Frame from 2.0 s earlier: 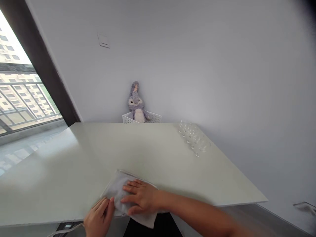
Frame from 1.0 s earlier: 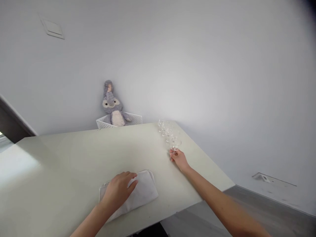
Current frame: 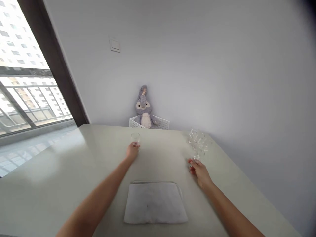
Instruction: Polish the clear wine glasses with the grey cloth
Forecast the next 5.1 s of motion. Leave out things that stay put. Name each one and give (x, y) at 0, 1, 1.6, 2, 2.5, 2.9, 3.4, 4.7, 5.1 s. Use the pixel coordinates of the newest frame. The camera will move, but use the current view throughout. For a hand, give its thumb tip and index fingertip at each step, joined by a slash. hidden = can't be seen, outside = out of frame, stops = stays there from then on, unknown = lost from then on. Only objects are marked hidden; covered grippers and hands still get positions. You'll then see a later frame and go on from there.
clear wine glass: (135, 138) (123, 134) stops
clear wine glass: (196, 155) (127, 142) (125, 142) (123, 142) stops
clear wine glass: (201, 146) (201, 146) (196, 148) (172, 150) (134, 151) (132, 153) (121, 147) (117, 151) (117, 151)
clear wine glass: (196, 140) (196, 140) (196, 140) (196, 140) (196, 141) (190, 145) (156, 153) (113, 166) (113, 166)
clear wine glass: (193, 136) (193, 136) (193, 136) (193, 136) (193, 136) (193, 136) (193, 136) hidden (171, 147)
left hand: (139, 146)/(139, 143) (129, 151)/(125, 144) unknown
right hand: (190, 162)/(190, 161) (180, 163)/(178, 160) (193, 154)/(194, 153) (168, 156)/(168, 153) (194, 148)/(196, 146) (185, 147)/(188, 147) (152, 163)/(151, 159) unknown

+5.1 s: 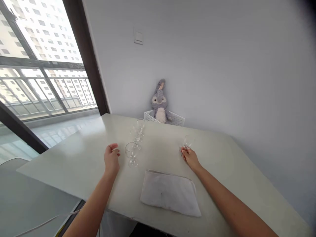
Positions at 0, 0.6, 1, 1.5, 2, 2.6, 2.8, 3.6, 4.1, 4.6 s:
grey cloth: (170, 194) (170, 194) (170, 194) (163, 185) (186, 141) (235, 160) (228, 167) (173, 168) (187, 178) (191, 175)
clear wine glass: (132, 153) (132, 147) stops
clear wine glass: (187, 144) (155, 155) (136, 158) (134, 156) (130, 164) (161, 148) (168, 141) (171, 147) (176, 154) (178, 155)
left hand: (118, 151)/(117, 146) (134, 154)/(133, 151) (120, 160)/(121, 155) (129, 157)/(136, 155) (130, 168)/(134, 163) (160, 147)/(164, 148) (165, 138)/(168, 136) (171, 147)/(171, 143) (180, 158)/(179, 149) (181, 161)/(181, 148)
right hand: (183, 151)/(183, 149) (151, 162)/(149, 158) (151, 164)/(146, 159) (160, 194)/(151, 184) (181, 140)/(179, 137) (228, 154)/(226, 151) (216, 161)/(215, 157) (178, 159)/(174, 150) (190, 158)/(182, 162) (188, 156)/(180, 157)

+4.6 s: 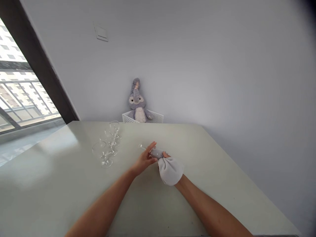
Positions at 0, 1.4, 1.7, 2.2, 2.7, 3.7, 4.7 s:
grey cloth: (169, 169) (170, 162) (155, 172) (164, 167) (162, 161) (158, 157) (159, 175)
clear wine glass: (154, 152) (153, 151) (153, 152) (152, 152) (156, 155) (159, 143) (162, 151)
left hand: (157, 157)/(156, 144) (153, 152)/(154, 144) (151, 150)/(155, 147) (148, 156)/(149, 152) (153, 159)/(152, 162) unknown
right hand: (163, 151)/(157, 154) (162, 152)/(157, 156) (155, 162)/(154, 161) (161, 158)/(158, 156) (158, 156)/(155, 153) (163, 158)/(157, 154) (158, 153)/(158, 152)

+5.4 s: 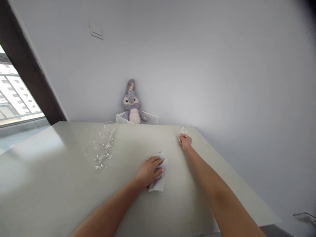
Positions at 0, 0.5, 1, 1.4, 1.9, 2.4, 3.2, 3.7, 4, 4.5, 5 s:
grey cloth: (159, 174) (159, 174) (158, 169) (161, 170) (169, 168) (152, 177) (151, 173) (154, 170) (151, 169) (156, 164) (157, 154)
clear wine glass: (96, 156) (96, 156) (96, 156) (95, 157) (150, 149) (150, 156) stops
left hand: (162, 170)/(163, 161) (156, 160)/(158, 154) (104, 166)/(103, 166) (86, 162)/(96, 159) (145, 148)/(145, 147) (153, 158)/(151, 151) (150, 155)/(153, 151) (152, 158)/(152, 151) (149, 155)/(151, 152) (148, 159)/(150, 153) (149, 162)/(149, 163)
right hand: (179, 135)/(180, 137) (174, 145)/(174, 152) (161, 153)/(161, 155) (163, 152)/(163, 151) (170, 151)/(173, 145) (152, 169)/(149, 162) (155, 165)/(153, 161) (158, 160)/(154, 157) (152, 168)/(149, 163) (159, 164)/(154, 160) (157, 163)/(151, 157)

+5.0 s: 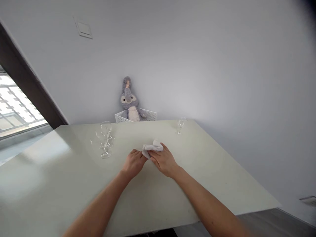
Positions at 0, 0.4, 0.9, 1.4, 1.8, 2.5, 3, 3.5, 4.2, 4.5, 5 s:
grey cloth: (153, 149) (155, 153) (155, 156) (145, 158) (149, 157) (157, 176) (155, 173) (155, 173) (152, 160) (157, 161) (156, 157)
clear wine glass: (101, 146) (101, 146) (101, 146) (101, 146) (101, 146) (101, 146) (101, 146) (101, 146) (102, 147) (103, 141) (145, 144)
clear wine glass: (148, 152) (152, 147) (155, 146) (137, 149) (133, 145) (150, 157) (183, 132) stops
left hand: (147, 158)/(147, 159) (147, 155)/(148, 146) (149, 154)/(149, 145) (139, 145)/(135, 142) (132, 144)/(130, 141) (155, 162)/(145, 146) (153, 160)/(147, 146) (147, 155)/(143, 146) (93, 151)/(101, 151) (96, 143)/(104, 143) (147, 145)/(146, 139)
right hand: (153, 158)/(147, 152) (164, 144)/(156, 145) (153, 152)/(152, 152) (148, 167)/(142, 158) (150, 157)/(148, 150) (154, 157)/(152, 156) (182, 136)/(182, 139) (183, 139)/(183, 139) (152, 150)/(154, 148) (158, 148)/(158, 146) (155, 150)/(150, 147)

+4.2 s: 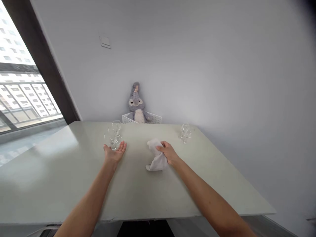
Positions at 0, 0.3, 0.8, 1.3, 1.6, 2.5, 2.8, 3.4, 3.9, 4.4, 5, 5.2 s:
grey cloth: (157, 157) (160, 158) (160, 155) (156, 162) (154, 159) (154, 155) (155, 160) (160, 158) (159, 144) (161, 147) (157, 156) (156, 153)
clear wine glass: (113, 142) (114, 136) (151, 142) (152, 145) (151, 147) (153, 146) (151, 144) (153, 149) (153, 148) (157, 147) (152, 146) (149, 146)
left hand: (105, 145)/(111, 146) (108, 138)/(115, 139) (153, 143)/(151, 138) (155, 149)/(155, 140) (152, 146)/(155, 143) (152, 146)/(155, 142) (154, 147)/(156, 141) (151, 151)/(153, 146) (149, 151)/(148, 155) (154, 151)/(154, 144) (155, 147)/(152, 142) (152, 144)/(149, 141)
right hand: (157, 148)/(159, 146) (162, 147)/(162, 146) (160, 148)/(155, 145) (158, 150)/(155, 148) (154, 154)/(152, 152) (155, 154)/(153, 151) (155, 154)/(153, 150) (161, 154)/(158, 152) (156, 154)/(152, 148) (169, 142)/(164, 142) (156, 151)/(155, 150) (155, 156)/(153, 148)

